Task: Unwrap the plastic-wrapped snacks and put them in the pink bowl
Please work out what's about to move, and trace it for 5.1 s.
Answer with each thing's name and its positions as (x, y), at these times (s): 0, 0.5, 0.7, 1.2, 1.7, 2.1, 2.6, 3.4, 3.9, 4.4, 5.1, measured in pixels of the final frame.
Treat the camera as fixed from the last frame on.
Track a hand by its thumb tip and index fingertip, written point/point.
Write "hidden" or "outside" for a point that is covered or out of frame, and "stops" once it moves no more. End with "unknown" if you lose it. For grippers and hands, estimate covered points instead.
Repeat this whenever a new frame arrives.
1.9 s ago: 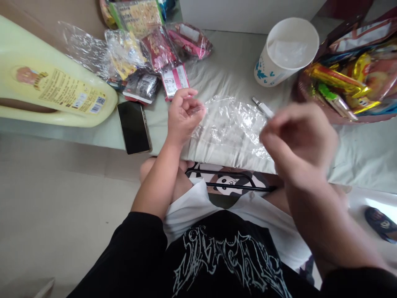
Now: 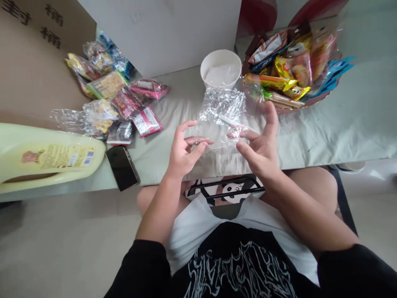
clear plastic wrap sheet: (222, 120) (257, 149) (243, 120) (228, 132) (214, 131) (219, 153) (216, 126) (215, 131) (219, 129) (220, 134) (215, 131)
left hand: (209, 143)/(197, 125) (204, 160)/(181, 135) (213, 155)/(203, 129) (205, 154)/(202, 142) (202, 150)/(202, 150) (202, 134)/(199, 135) (207, 136)/(197, 120) (199, 132)/(195, 132) (208, 132)/(193, 125) (205, 130)/(204, 136) (194, 128)/(197, 134)

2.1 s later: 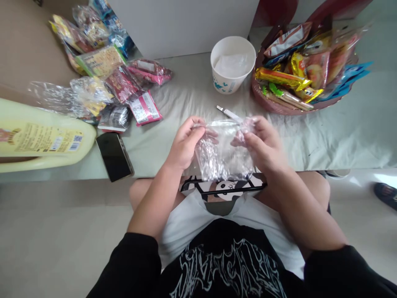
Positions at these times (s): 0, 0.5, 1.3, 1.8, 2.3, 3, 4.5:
clear plastic wrap sheet: (225, 149) (222, 120) (220, 125) (224, 124) (225, 129) (220, 125) (215, 132)
left hand: (208, 127)/(203, 128) (211, 130)/(200, 112) (203, 124)/(198, 125) (212, 125)/(196, 117) (209, 123)/(207, 130) (198, 119)/(200, 127) (207, 126)/(197, 129)
right hand: (243, 134)/(243, 131) (231, 117)/(238, 123) (234, 117)/(241, 124) (236, 121)/(237, 115) (240, 120)/(232, 124) (234, 124)/(232, 123) (226, 127)/(231, 120)

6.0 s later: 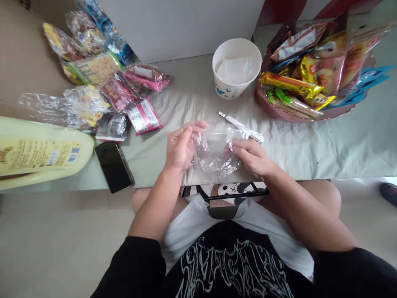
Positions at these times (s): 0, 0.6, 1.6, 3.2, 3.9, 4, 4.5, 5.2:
clear plastic wrap sheet: (217, 151) (220, 149) (221, 148) (215, 137) (218, 141) (218, 137) (230, 141) (227, 138)
left hand: (190, 124)/(200, 132) (201, 132)/(204, 134) (209, 132)/(205, 135) (212, 136)/(208, 141) (207, 133)/(204, 138) (210, 134)/(207, 138) (213, 141)/(208, 139) (213, 143)/(213, 127)
right hand: (227, 146)/(228, 159) (243, 137)/(233, 126) (233, 141)/(236, 121) (226, 164)/(218, 158) (249, 146)/(224, 140) (241, 145)/(226, 145) (245, 141)/(241, 138) (243, 138)/(243, 124)

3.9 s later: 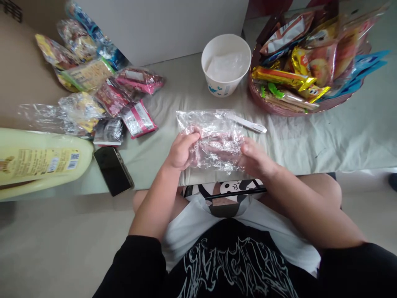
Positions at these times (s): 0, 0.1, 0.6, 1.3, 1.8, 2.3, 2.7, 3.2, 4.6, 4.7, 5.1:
clear plastic wrap sheet: (211, 141) (210, 137) (222, 140) (220, 137) (223, 135) (226, 139) (223, 141) (219, 146) stops
left hand: (199, 133)/(197, 138) (203, 133)/(201, 138) (204, 141)/(201, 139) (207, 143)/(206, 126) (193, 131)/(191, 130) (222, 145)/(224, 132) (220, 139)/(221, 143) (221, 148)/(225, 140) (220, 139)/(218, 147) (218, 137)/(217, 144) (223, 150)/(215, 146)
right hand: (239, 144)/(216, 139) (232, 144)/(219, 144) (237, 139)/(234, 136) (235, 137)/(236, 121) (227, 141)/(234, 140) (225, 143)/(221, 140) (236, 139)/(241, 129) (227, 145)/(225, 151) (225, 145)/(229, 129) (222, 148)/(227, 139) (223, 147)/(229, 149)

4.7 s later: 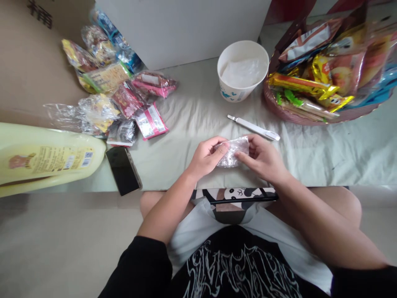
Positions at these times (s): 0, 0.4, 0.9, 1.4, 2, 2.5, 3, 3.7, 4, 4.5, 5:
clear plastic wrap sheet: (233, 151) (235, 152) (227, 54) hidden hidden (244, 70) stops
white utility knife: (254, 127) (254, 127) (254, 127) (254, 127) (254, 127) (254, 127) (254, 127) (245, 126) (246, 131) (244, 134) (234, 141)
pink snack packet: (151, 122) (151, 122) (151, 122) hidden hidden hidden (154, 120) (187, 132) (197, 119) (207, 132) (219, 137)
clear plastic wrap of the pink snack: (151, 122) (151, 122) (151, 122) hidden hidden hidden (155, 121) (187, 136) (194, 121) (198, 135) (213, 140)
left hand: (233, 143)/(229, 149) (236, 157)/(227, 151) (220, 72)/(210, 73) (256, 84)/(252, 86) (246, 91)/(240, 85) (232, 80)/(240, 76) (168, 128)/(153, 116) (160, 112)/(187, 121) (192, 128)/(193, 123) (213, 141)/(205, 108) (222, 147)/(219, 116)
right hand: (234, 153)/(239, 145) (236, 153)/(242, 155) (267, 145)/(265, 152) (258, 149)/(255, 154) (248, 148)/(240, 152) (258, 150)/(250, 153) (234, 162)/(232, 165) (245, 144)/(243, 136) (248, 136)/(245, 131) (247, 143)/(240, 136) (236, 147)/(230, 142)

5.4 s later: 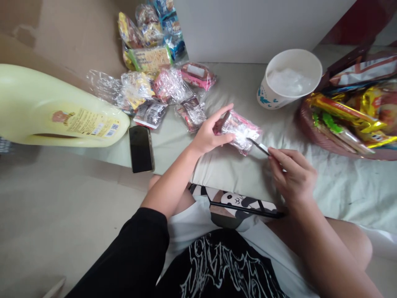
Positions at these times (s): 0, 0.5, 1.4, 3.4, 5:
white utility knife: (265, 151) (275, 146) (300, 149) stops
pink snack packet: (239, 132) (217, 109) (244, 155) (253, 155) hidden
clear plastic wrap of the pink snack: (239, 133) (217, 111) (245, 157) (235, 170) (242, 166)
left hand: (238, 136)/(234, 107) (219, 114)/(208, 87) (250, 151)/(249, 137) (224, 184)/(215, 192) (231, 135)/(221, 141)
right hand: (271, 158)/(265, 152) (279, 154)/(273, 146) (255, 160)/(255, 147) (273, 176)/(277, 185) unknown

